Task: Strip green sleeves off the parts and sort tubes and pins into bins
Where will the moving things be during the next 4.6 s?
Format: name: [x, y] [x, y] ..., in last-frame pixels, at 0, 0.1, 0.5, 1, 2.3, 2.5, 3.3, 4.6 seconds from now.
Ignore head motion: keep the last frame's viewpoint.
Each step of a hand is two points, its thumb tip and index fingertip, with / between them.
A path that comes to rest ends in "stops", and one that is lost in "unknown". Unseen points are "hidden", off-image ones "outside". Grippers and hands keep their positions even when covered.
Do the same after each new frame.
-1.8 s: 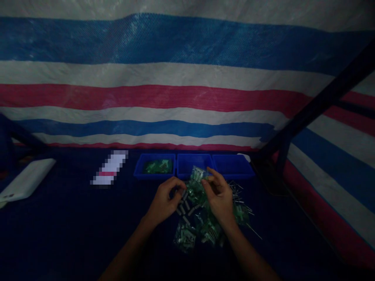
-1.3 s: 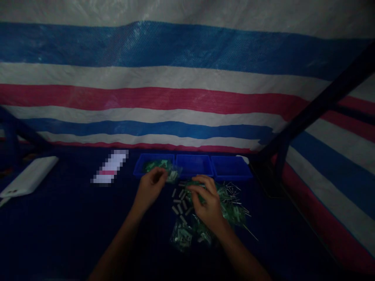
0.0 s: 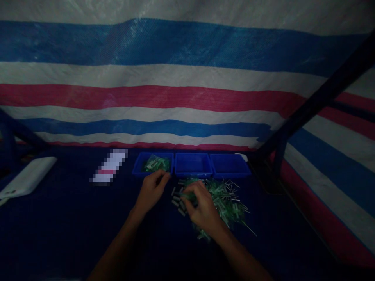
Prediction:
small green plastic bag of parts: [189, 195] [186, 188] [186, 183] [179, 184] hidden hidden hidden hidden
small green plastic bag of parts: hidden hidden hidden hidden [193, 190] [192, 187] [187, 180] hidden
left hand: [170, 174]/[171, 179] [174, 176]/[178, 187] [177, 182]/[178, 182] [174, 176]/[177, 184] [186, 185]/[185, 187] [183, 183]/[184, 186] [181, 176]/[180, 175] [173, 183]/[171, 177]
right hand: [186, 198]/[182, 195] [192, 193]/[189, 197] [188, 193]/[186, 180] [192, 191]/[182, 185] [202, 181]/[200, 176] [202, 178]/[196, 181] [201, 187]/[193, 185] [194, 188]/[198, 186]

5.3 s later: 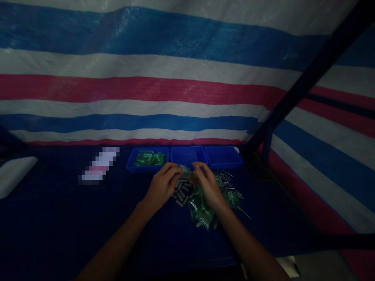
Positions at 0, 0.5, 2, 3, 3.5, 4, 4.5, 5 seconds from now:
small green plastic bag of parts: [185, 172] [184, 176] [149, 158] hidden hidden hidden hidden hidden
small green plastic bag of parts: [202, 213] [202, 213] [202, 213] [182, 173] [175, 175] [181, 178] [171, 166] [153, 157]
left hand: [179, 174]/[183, 175] [177, 167]/[183, 176] [159, 168]/[156, 162] [179, 184]/[183, 184] [169, 173]/[171, 173] [170, 173]/[177, 185] [166, 167]/[166, 168] [199, 192]/[193, 185]
right hand: [193, 167]/[192, 166] [195, 177]/[188, 178] [206, 166]/[202, 167] [189, 174]/[190, 175] [184, 181]/[180, 179] [184, 181]/[177, 178] [189, 183]/[179, 177] [207, 165]/[203, 163]

